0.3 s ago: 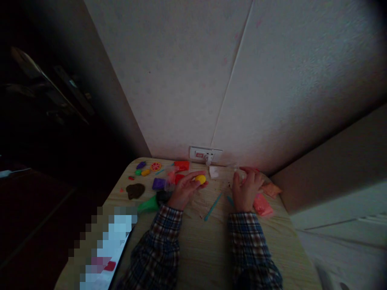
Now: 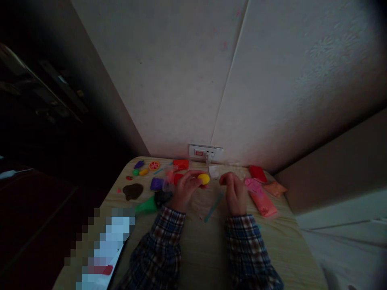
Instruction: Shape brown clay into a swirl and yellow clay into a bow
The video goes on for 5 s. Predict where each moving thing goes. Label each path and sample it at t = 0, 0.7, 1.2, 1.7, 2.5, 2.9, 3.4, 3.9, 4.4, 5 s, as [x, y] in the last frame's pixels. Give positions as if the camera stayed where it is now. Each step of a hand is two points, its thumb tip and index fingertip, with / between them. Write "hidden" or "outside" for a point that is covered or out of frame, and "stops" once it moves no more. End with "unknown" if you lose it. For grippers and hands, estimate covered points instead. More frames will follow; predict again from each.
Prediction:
yellow clay piece: [204, 179] [209, 181] [208, 186] [206, 182] [204, 181] [206, 180] [208, 181] stops
left hand: [203, 178]/[204, 173] [209, 178]/[208, 180] [211, 178]/[204, 188] [207, 176]/[201, 185] [205, 180]/[202, 186] [206, 178]/[205, 184] [209, 178]/[205, 187] [210, 179]/[206, 186] [208, 178]/[204, 185] [211, 180]/[208, 186]
right hand: [228, 174]/[220, 183] [208, 180]/[207, 193] [212, 182]/[211, 194] [206, 179]/[208, 190] [208, 181]/[207, 189] [208, 180]/[205, 187] [209, 181]/[208, 190] [209, 181]/[211, 192] [210, 181]/[208, 191] [209, 181]/[206, 191]

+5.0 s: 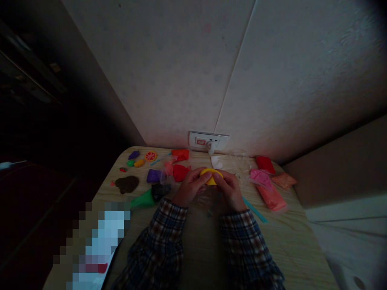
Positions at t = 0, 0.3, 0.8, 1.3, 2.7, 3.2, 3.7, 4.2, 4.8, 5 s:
yellow clay piece: [212, 176] [211, 176] [210, 171] [210, 168] [211, 171] [212, 173] [200, 168] [199, 176] [190, 172] [187, 171]
left hand: [215, 173]/[211, 179] [214, 174]/[212, 180] [213, 172]/[209, 176] [210, 171]/[205, 163] [213, 175]/[208, 167] [214, 173]/[211, 171] [199, 165]/[196, 165] [205, 167]/[204, 166] [190, 159]/[199, 178] [192, 161]/[198, 161]
right hand: [212, 174]/[209, 184] [212, 173]/[205, 183] [218, 171]/[209, 177] [219, 168]/[215, 187] [219, 167]/[218, 181] [215, 170]/[217, 182] [228, 165]/[217, 178] [233, 163]/[220, 176] [208, 177]/[205, 183] [197, 192]/[197, 182]

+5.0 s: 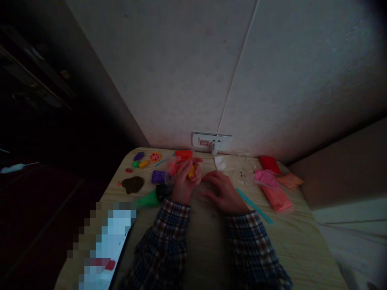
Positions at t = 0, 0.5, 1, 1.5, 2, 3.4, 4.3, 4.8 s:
yellow clay piece: [191, 172] [196, 170] [199, 168] [210, 173] [209, 178] [198, 167] [213, 180] hidden
clear plastic bag: [206, 197] [206, 188] [208, 182] hidden hidden hidden hidden hidden
left hand: [196, 161]/[202, 162] [197, 162]/[203, 162] [200, 164]/[202, 154] [207, 165]/[214, 158] [214, 173]/[213, 167] [209, 168]/[208, 163] [217, 174]/[222, 170] [195, 164]/[210, 155]
right hand: [201, 192]/[201, 183] [211, 179]/[211, 175] [224, 170]/[218, 165] [207, 177]/[205, 166] [203, 181]/[201, 164] [208, 176]/[214, 155] [217, 175]/[214, 155] [197, 181]/[195, 158]

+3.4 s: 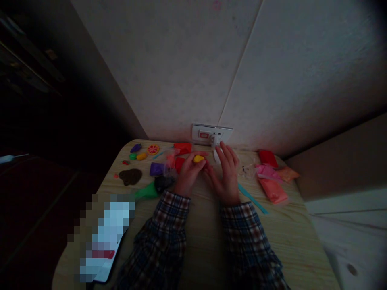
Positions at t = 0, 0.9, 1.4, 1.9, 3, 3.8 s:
yellow clay piece: [198, 159] [213, 172] hidden hidden [199, 166] [195, 165]
left hand: [209, 160]/[208, 156] [217, 167]/[222, 162] [194, 156]/[210, 147] [183, 152]/[207, 145] [198, 154]/[207, 144] [193, 153]/[200, 140]
right hand: [207, 168]/[215, 147] [217, 168]/[214, 147] [196, 173]/[196, 150] [200, 173]/[192, 156] [211, 175]/[200, 164] [201, 180]/[195, 158]

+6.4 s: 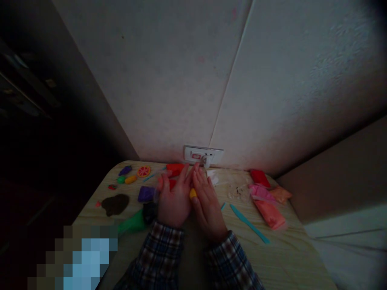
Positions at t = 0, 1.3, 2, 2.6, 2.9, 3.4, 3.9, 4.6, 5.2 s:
yellow clay piece: [193, 193] [201, 193] [200, 189] [199, 186] [203, 189] stops
left hand: [169, 170]/[194, 163] [201, 188]/[206, 186] [201, 186]/[206, 185] [202, 186]/[206, 183] [204, 187]/[210, 185] [201, 184]/[208, 185] [203, 185]/[206, 185] stops
right hand: [192, 198]/[193, 173] [199, 196]/[196, 183] [198, 195]/[197, 181] [201, 192]/[197, 180] [201, 192]/[197, 183] [201, 193]/[197, 178] [201, 193]/[197, 180] [200, 193]/[195, 181] [204, 191]/[199, 179]

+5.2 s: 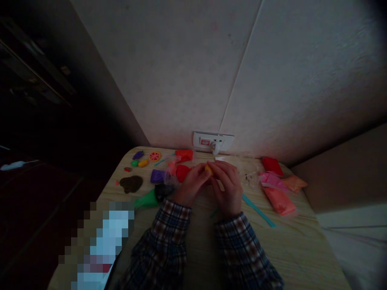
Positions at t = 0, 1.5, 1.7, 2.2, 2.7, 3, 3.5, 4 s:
left hand: [211, 169]/[215, 168] [208, 165]/[213, 168] [212, 168]/[215, 169] [211, 167]/[212, 172] [207, 165]/[214, 172] [210, 167]/[212, 171] [211, 168]/[216, 172] [205, 164]/[211, 168]

